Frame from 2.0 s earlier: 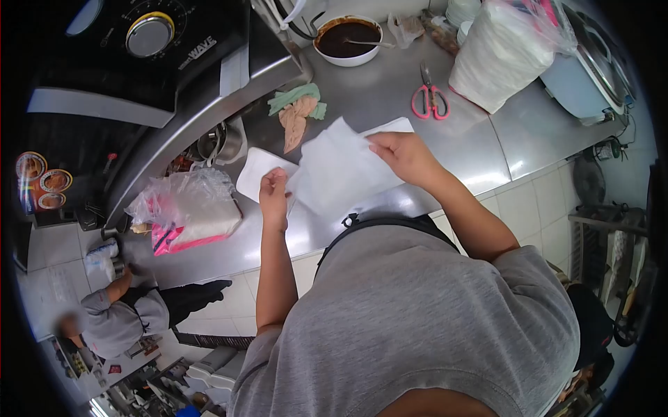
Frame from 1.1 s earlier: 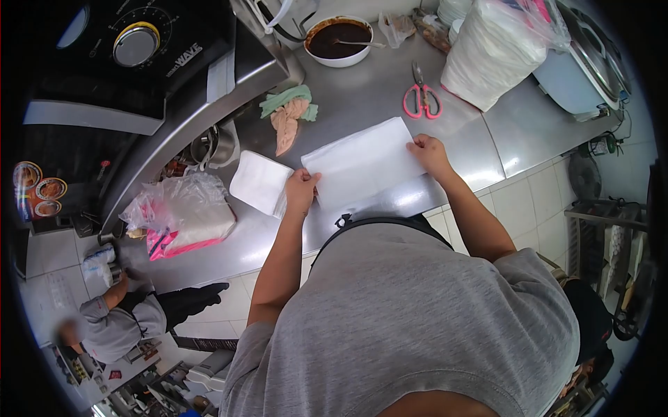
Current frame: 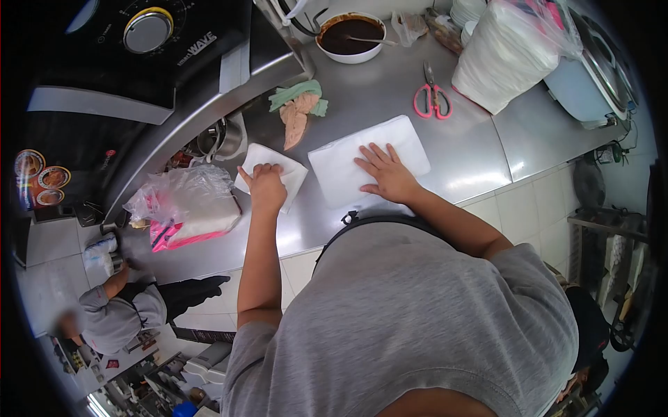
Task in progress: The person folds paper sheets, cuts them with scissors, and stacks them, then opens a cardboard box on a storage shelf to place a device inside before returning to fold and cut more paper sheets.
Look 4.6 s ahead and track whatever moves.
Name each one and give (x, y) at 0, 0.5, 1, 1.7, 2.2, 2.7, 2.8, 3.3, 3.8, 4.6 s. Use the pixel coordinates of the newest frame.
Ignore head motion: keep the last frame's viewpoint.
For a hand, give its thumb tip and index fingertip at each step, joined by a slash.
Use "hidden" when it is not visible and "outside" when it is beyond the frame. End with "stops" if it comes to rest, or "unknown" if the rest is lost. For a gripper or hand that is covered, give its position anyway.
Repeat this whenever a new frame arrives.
white paper sheet: (273, 172) (276, 177) (293, 182) (374, 150) (371, 142) (369, 159) (368, 159) (367, 158) (364, 159) hidden
white paper sheet: hidden hidden hidden hidden hidden hidden hidden hidden (271, 169) (291, 171)
left hand: (279, 183)/(279, 171) (232, 181)/(231, 171) (250, 168)/(273, 150) (307, 166)/(348, 168) (343, 179)/(339, 174) (332, 185)/(333, 193) (331, 185)/(332, 192) (333, 186)/(330, 192) (288, 186)/(279, 176) (273, 159)/(277, 160)
right hand: (364, 188)/(359, 159) (333, 184)/(317, 135) (344, 199)/(309, 161) (405, 149)/(406, 143) (409, 149)/(408, 144) (416, 166)/(425, 170) (415, 164)/(424, 168) (414, 160)/(422, 158) (363, 197)/(354, 165) (331, 206)/(321, 159)

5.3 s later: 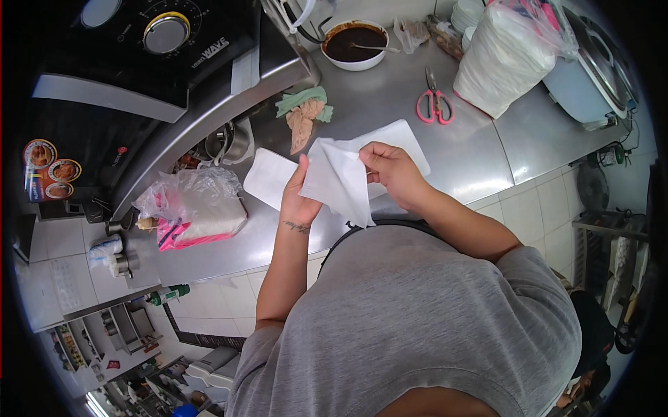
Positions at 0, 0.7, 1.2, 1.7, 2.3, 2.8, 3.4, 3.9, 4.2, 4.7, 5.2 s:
pink-handled scissors: (432, 100) (432, 100) (432, 100) (432, 100) (432, 100) (432, 100) (451, 141) (456, 197) (456, 241) (411, 274) (398, 258)
white paper sheet: (338, 179) (335, 171) (364, 161) (367, 165) (367, 165) (366, 163) hidden hidden hidden hidden hidden
stack of unfolded white paper sheets: (384, 154) (384, 154) (384, 154) (384, 154) (384, 154) (384, 154) (379, 201) (375, 237) (372, 257) (382, 238) (385, 246)
left hand: (298, 153)/(323, 151) (320, 167)/(338, 159) (325, 181)/(327, 178) (325, 180)/(324, 181) (314, 173)/(309, 173) (360, 175)/(341, 151) unknown
right hand: (361, 152)/(356, 161) (348, 198)/(339, 164) (424, 159)/(423, 145) (425, 170)/(420, 163) (423, 167)/(421, 154) (368, 165)/(373, 137) (458, 158)/(458, 141) (464, 207)/(468, 187) (441, 253)/(448, 231) (406, 276)/(404, 269) (390, 255)/(389, 258)

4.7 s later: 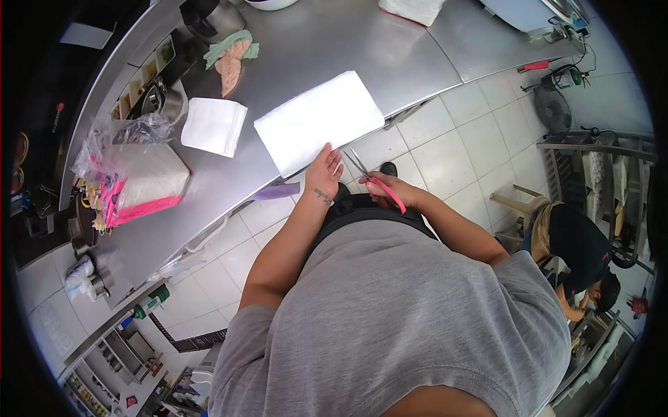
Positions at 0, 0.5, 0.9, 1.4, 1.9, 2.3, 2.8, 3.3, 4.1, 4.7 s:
pink-handled scissors: (371, 179) (350, 162) (347, 163) (345, 157) (353, 152) (371, 158) (379, 164) (366, 170) (353, 165) (349, 167)
stack of unfolded white paper sheets: (318, 122) (320, 125) (314, 128) (310, 126) (304, 115) (336, 141) (400, 165) (372, 216) (342, 239) (338, 270)
left hand: (328, 144)/(330, 146) (335, 147)/(336, 153) (333, 148)/(334, 153) (335, 148)/(335, 152) (331, 158)/(336, 173) (312, 117)/(305, 86) (314, 135)/(328, 103) (303, 142)/(319, 107) (286, 146)/(303, 105) (292, 148)/(307, 106)
right hand: (365, 183)/(363, 183) (341, 162)/(343, 173) (339, 164)/(345, 176) (335, 157)/(343, 169) (341, 155)/(350, 162) (362, 167)/(362, 170) (365, 176)/(362, 170) (349, 182)/(342, 171) (339, 184)/(345, 177) (329, 183)/(328, 161)

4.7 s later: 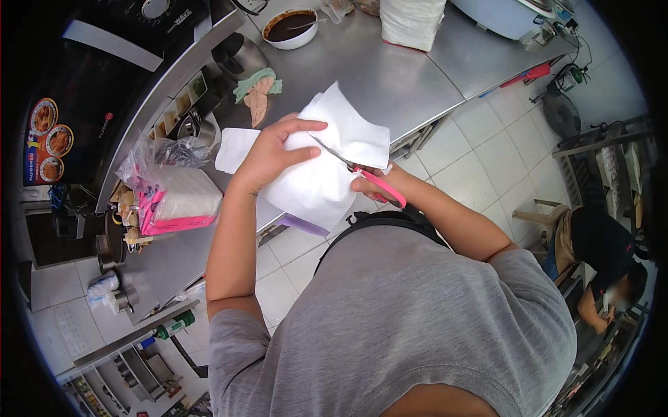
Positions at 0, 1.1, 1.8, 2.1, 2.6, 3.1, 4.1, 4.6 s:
pink-handled scissors: (361, 172) (367, 169) (405, 86) (407, 78) stops
stack of unfolded white paper sheets: (327, 156) (364, 138) (338, 131) (338, 136) (333, 138) (330, 131) (307, 99) (310, 101)
cut half stack of white paper: hidden hidden (345, 92) (344, 92) (343, 110) (324, 90) hidden hidden
left hand: (315, 160)/(325, 126) (339, 165)/(351, 125) (328, 122)/(322, 106) (319, 138)/(311, 130) (316, 136)/(311, 139) (312, 127)/(314, 128) (301, 119)/(297, 112) (308, 116)/(301, 111)
right hand: (346, 188)/(345, 173) (353, 183)/(358, 175) (410, 86)/(408, 71) (369, 75)/(362, 63) (353, 97)/(350, 88) (334, 73)/(325, 70) (330, 106)/(335, 75) (335, 105)/(327, 94)

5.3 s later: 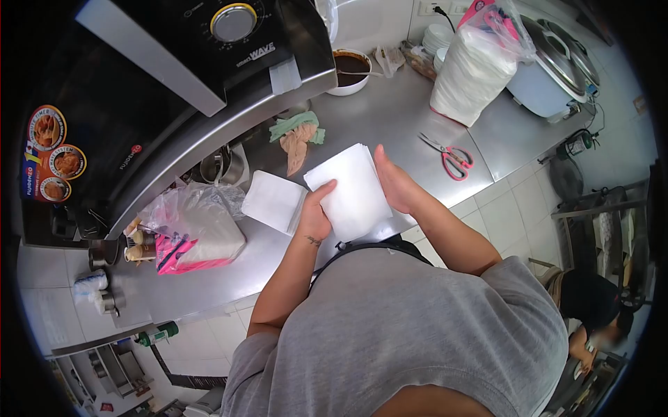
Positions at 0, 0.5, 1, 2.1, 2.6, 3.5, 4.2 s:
stack of unfolded white paper sheets: (350, 191) (355, 208) (333, 198) (323, 208) (323, 208) hidden (371, 191)
left hand: (335, 184)/(340, 175) (297, 178)/(295, 170) (350, 346)/(361, 340) outside outside (400, 165)/(397, 166) (364, 181)/(365, 156)
right hand: (371, 150)/(348, 160) (379, 186)/(371, 173) (316, 187)/(317, 189) (249, 242)/(260, 235) (298, 189)/(309, 190) (331, 214)/(324, 190) (379, 214)/(388, 190)

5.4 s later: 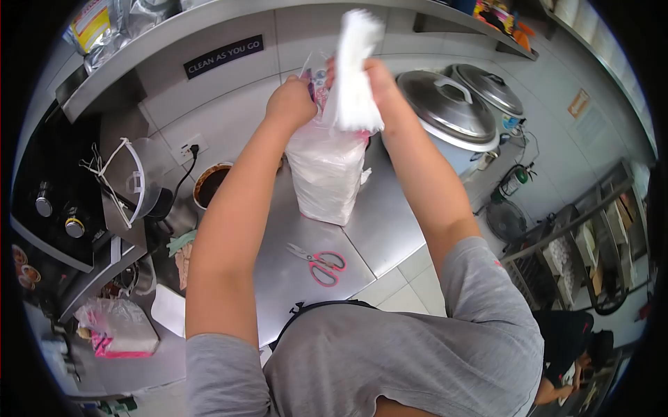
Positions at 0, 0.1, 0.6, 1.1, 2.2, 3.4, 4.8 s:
stack of unfolded white paper sheets: (354, 73) (306, 90) (332, 125) (336, 129) hidden hidden hidden
tall plastic bag of white napkins: (327, 162) (327, 166) (331, 158) (330, 161) (337, 165) (322, 168) (208, 267)
left hand: (315, 103)/(306, 89) (317, 100)/(311, 92) (315, 109)/(325, 69) (301, 94)/(313, 63) (325, 154)/(333, 141) (300, 96)/(308, 81) outside
right hand: (352, 72)/(326, 57) (316, 87)/(296, 81) (334, 116)/(325, 112) (319, 124)/(317, 121) (348, 131)/(344, 135) (299, 141)/(295, 138) outside

